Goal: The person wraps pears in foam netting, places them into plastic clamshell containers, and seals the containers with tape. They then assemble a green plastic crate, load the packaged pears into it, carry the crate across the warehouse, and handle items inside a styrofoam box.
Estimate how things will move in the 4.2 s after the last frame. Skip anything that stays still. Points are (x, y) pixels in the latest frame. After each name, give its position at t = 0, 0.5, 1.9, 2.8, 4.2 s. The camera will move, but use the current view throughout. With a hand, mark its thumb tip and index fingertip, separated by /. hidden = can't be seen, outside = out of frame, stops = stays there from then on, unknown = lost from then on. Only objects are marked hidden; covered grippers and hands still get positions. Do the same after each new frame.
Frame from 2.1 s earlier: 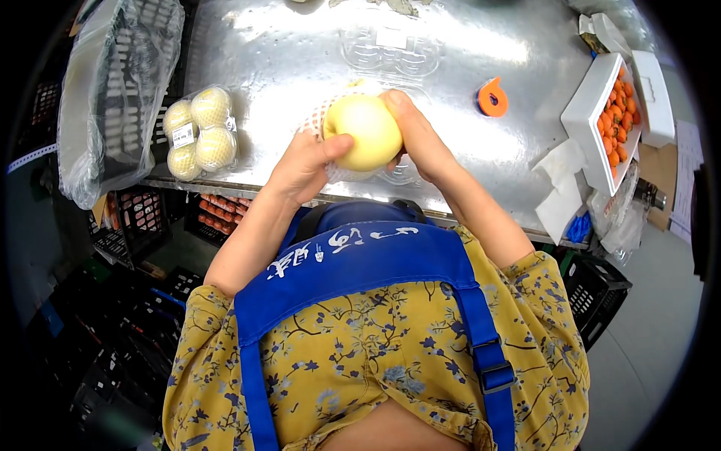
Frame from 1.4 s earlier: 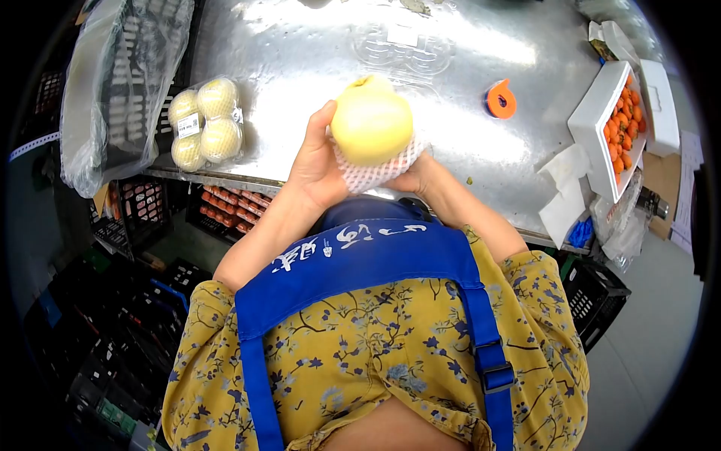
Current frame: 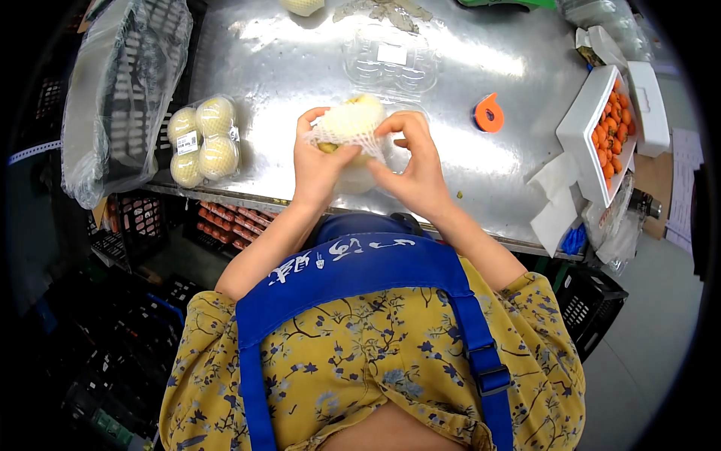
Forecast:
yellow pear: (347, 130) (368, 150) (393, 172) (397, 179) (397, 179)
yellow pear: (302, 5) (302, 5) (302, 5) outside (365, 118)
white foam net sleeve: (349, 127) (368, 145) (393, 172) (397, 182) (397, 182)
white foam net sleeve: (302, 5) (302, 5) (302, 5) outside (412, 112)
left hand: (360, 146)/(334, 112) (370, 163)/(354, 120) (355, 190)/(361, 156) outside (338, 136)/(361, 102)
right hand: (374, 161)/(384, 126) (372, 174)/(379, 117) (391, 192)/(394, 148) (400, 124)/(408, 92) (410, 85)/(388, 87)

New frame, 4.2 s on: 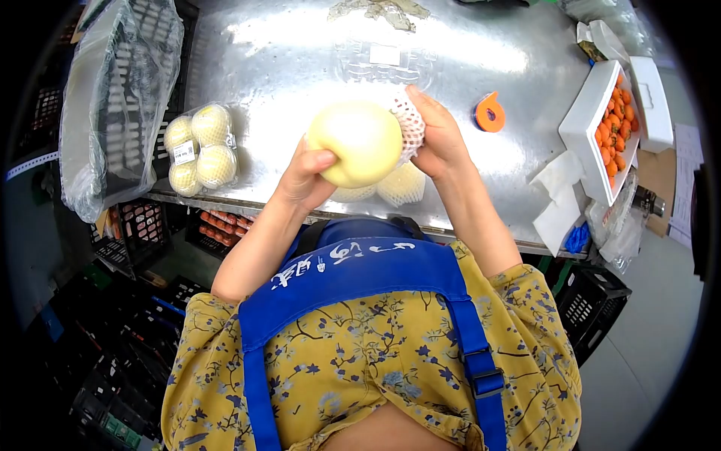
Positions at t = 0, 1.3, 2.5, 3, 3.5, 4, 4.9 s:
yellow pear: (354, 143) (352, 129) (378, 120) (356, 121) (346, 123) (365, 146) (372, 134)
white foam net sleeve: (408, 125) (346, 174) (328, 110) (310, 121) (339, 173) (335, 114) (347, 179)
left hand: (331, 151)/(356, 111) (303, 109)/(356, 100) (344, 127)/(352, 107) (334, 124)/(348, 105) (300, 103)/(356, 103) (328, 114)/(360, 118) (315, 112)/(371, 118)
right hand: (407, 90)/(384, 93) (361, 167)/(385, 117) (427, 106)/(387, 107) (363, 159)/(388, 119) (369, 158)/(390, 106) (376, 154)/(375, 119) (372, 178)/(381, 97)

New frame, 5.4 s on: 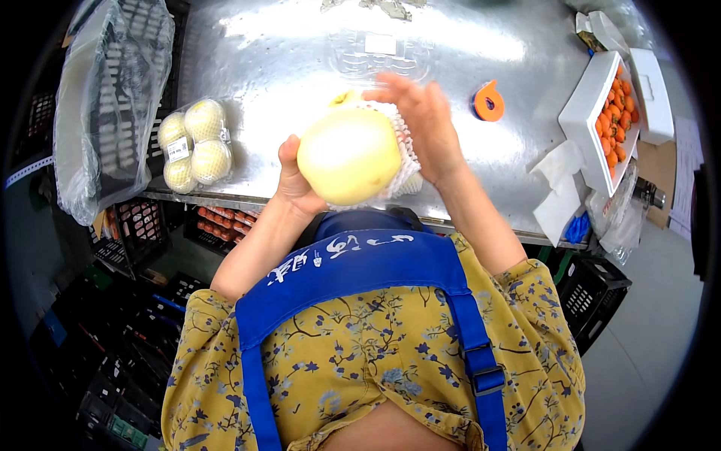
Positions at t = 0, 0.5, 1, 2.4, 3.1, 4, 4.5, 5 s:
yellow pear: (410, 182) (410, 182) (410, 182) (410, 182) (393, 170) (396, 171) (394, 140) (381, 115)
yellow pear: (349, 156) (353, 175) (349, 154) (400, 113) (390, 113) (401, 116) (383, 86) (359, 67)
white foam net sleeve: (410, 184) (410, 184) (410, 184) (410, 184) (396, 175) (396, 173) (394, 142) (380, 117)
white foam net sleeve: (400, 152) (391, 154) (349, 148) (400, 113) (390, 113) (401, 116) (383, 86) (359, 67)
clear plastic clamshell container: (379, 88) (379, 88) (379, 88) (379, 88) (379, 88) (374, 130) (367, 117) (351, 100)
left hand: (290, 134)/(360, 111) (311, 154)/(364, 142) (330, 125)/(339, 116) (358, 124)/(359, 99) (389, 204)/(406, 169) (327, 21)/(353, 37) (369, 151)/(380, 94) (357, 155)/(381, 102)
right hand: (415, 92)/(370, 84) (384, 136)/(377, 134) (374, 180)/(364, 139) (393, 121)/(414, 81) (381, 127)/(380, 97) (462, 115)/(449, 111) (446, 119)/(412, 136) (423, 112)/(410, 113)

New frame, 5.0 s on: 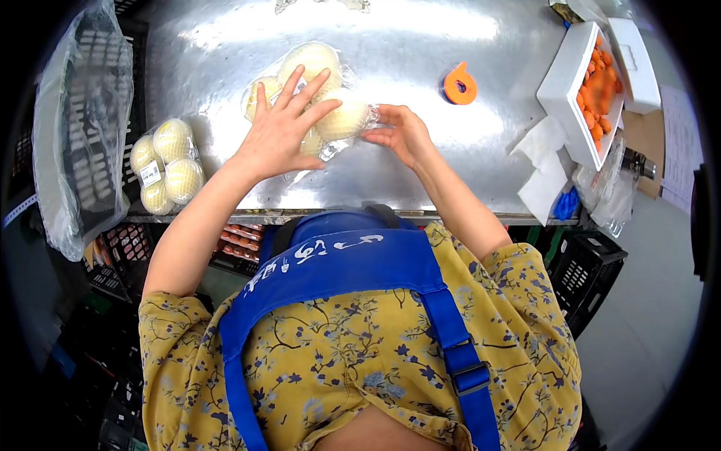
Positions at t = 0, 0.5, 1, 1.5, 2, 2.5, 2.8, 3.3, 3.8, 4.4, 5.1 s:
clear plastic clamshell container: (308, 104) (306, 108) (308, 109) (310, 109) (298, 106) (294, 113) (300, 111) (289, 116) (296, 116) stops
left hand: (321, 159)/(339, 101) (344, 109)/(333, 72) (353, 127)/(350, 79) unknown
right hand: (388, 105)/(375, 107) (348, 139)/(354, 134) (368, 126)/(360, 128) (371, 112)/(368, 120) (342, 81)/(338, 55) (282, 153)/(258, 114) unknown

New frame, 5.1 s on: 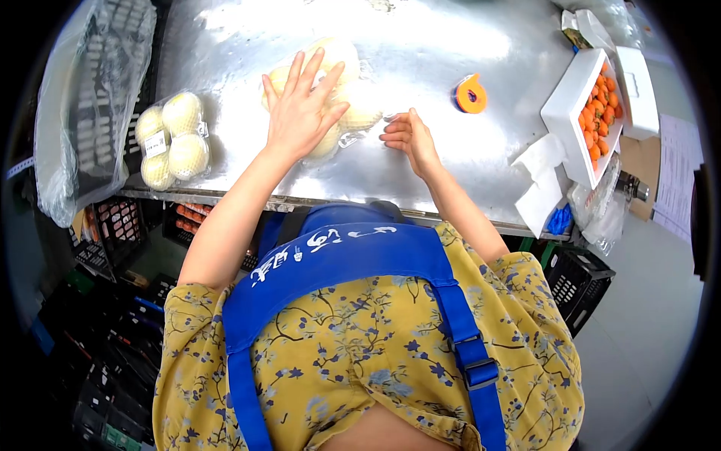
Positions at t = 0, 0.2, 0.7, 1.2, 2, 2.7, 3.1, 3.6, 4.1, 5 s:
left hand: (344, 105)/(341, 67) (366, 113)/(367, 74) (369, 119)/(371, 81) (370, 120)/(372, 80) (366, 126)/(368, 80) (363, 129)/(366, 81) (365, 128)/(369, 80) (268, 133)/(263, 125) (291, 155)/(293, 160) (316, 165)/(306, 165)
right hand: (412, 109)/(392, 121) (404, 104)/(385, 118) (387, 112)/(381, 119) (376, 134)/(369, 141) (342, 144)/(337, 148) (364, 78)/(365, 86) (364, 79)/(363, 86) (371, 82)/(374, 93) (363, 81)/(368, 89) (355, 130)/(353, 132)

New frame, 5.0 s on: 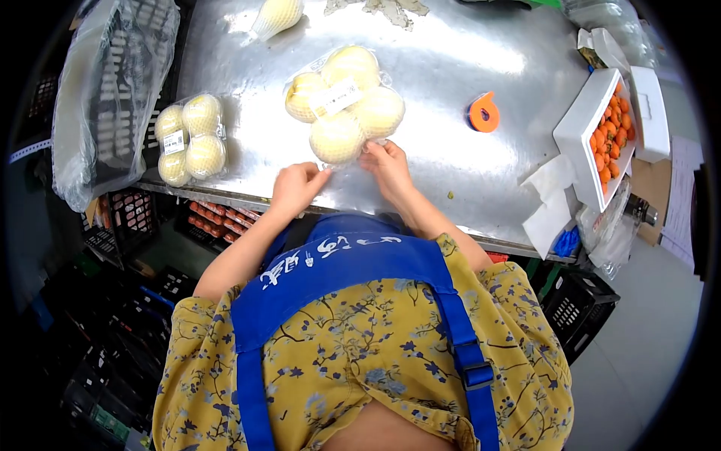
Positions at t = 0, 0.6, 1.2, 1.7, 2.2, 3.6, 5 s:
yellow pear: (379, 112) (378, 92) (378, 95) (378, 95) (378, 95) (378, 95) hidden
yellow pear: (351, 70) (343, 63) (344, 62) (344, 62) (344, 62) (344, 62) (333, 46)
white foam net sleeve: (379, 114) (378, 92) (378, 95) (378, 95) (378, 95) (378, 95) hidden
white foam net sleeve: (351, 70) (343, 63) (344, 62) (344, 62) (344, 62) (344, 62) (333, 46)
clear plastic clamshell container: (342, 105) (336, 96) (347, 98) (344, 96) (344, 96) (348, 97) (325, 87)
orange tape dispenser: (484, 114) (484, 114) (484, 112) (411, 166) (396, 181) (400, 146) (386, 138)
left hand: (329, 174)/(319, 174) (365, 141)/(362, 90) (372, 143)/(376, 97) (385, 155)/(386, 152) (364, 162)/(367, 172) (353, 103)/(347, 96) (355, 105)/(355, 105)
right hand: (369, 143)/(366, 145) (369, 126)/(367, 132) (472, 121)/(488, 116) (427, 204)/(424, 179) (403, 199)/(406, 191) (404, 153)/(406, 150) (394, 142)/(398, 142)

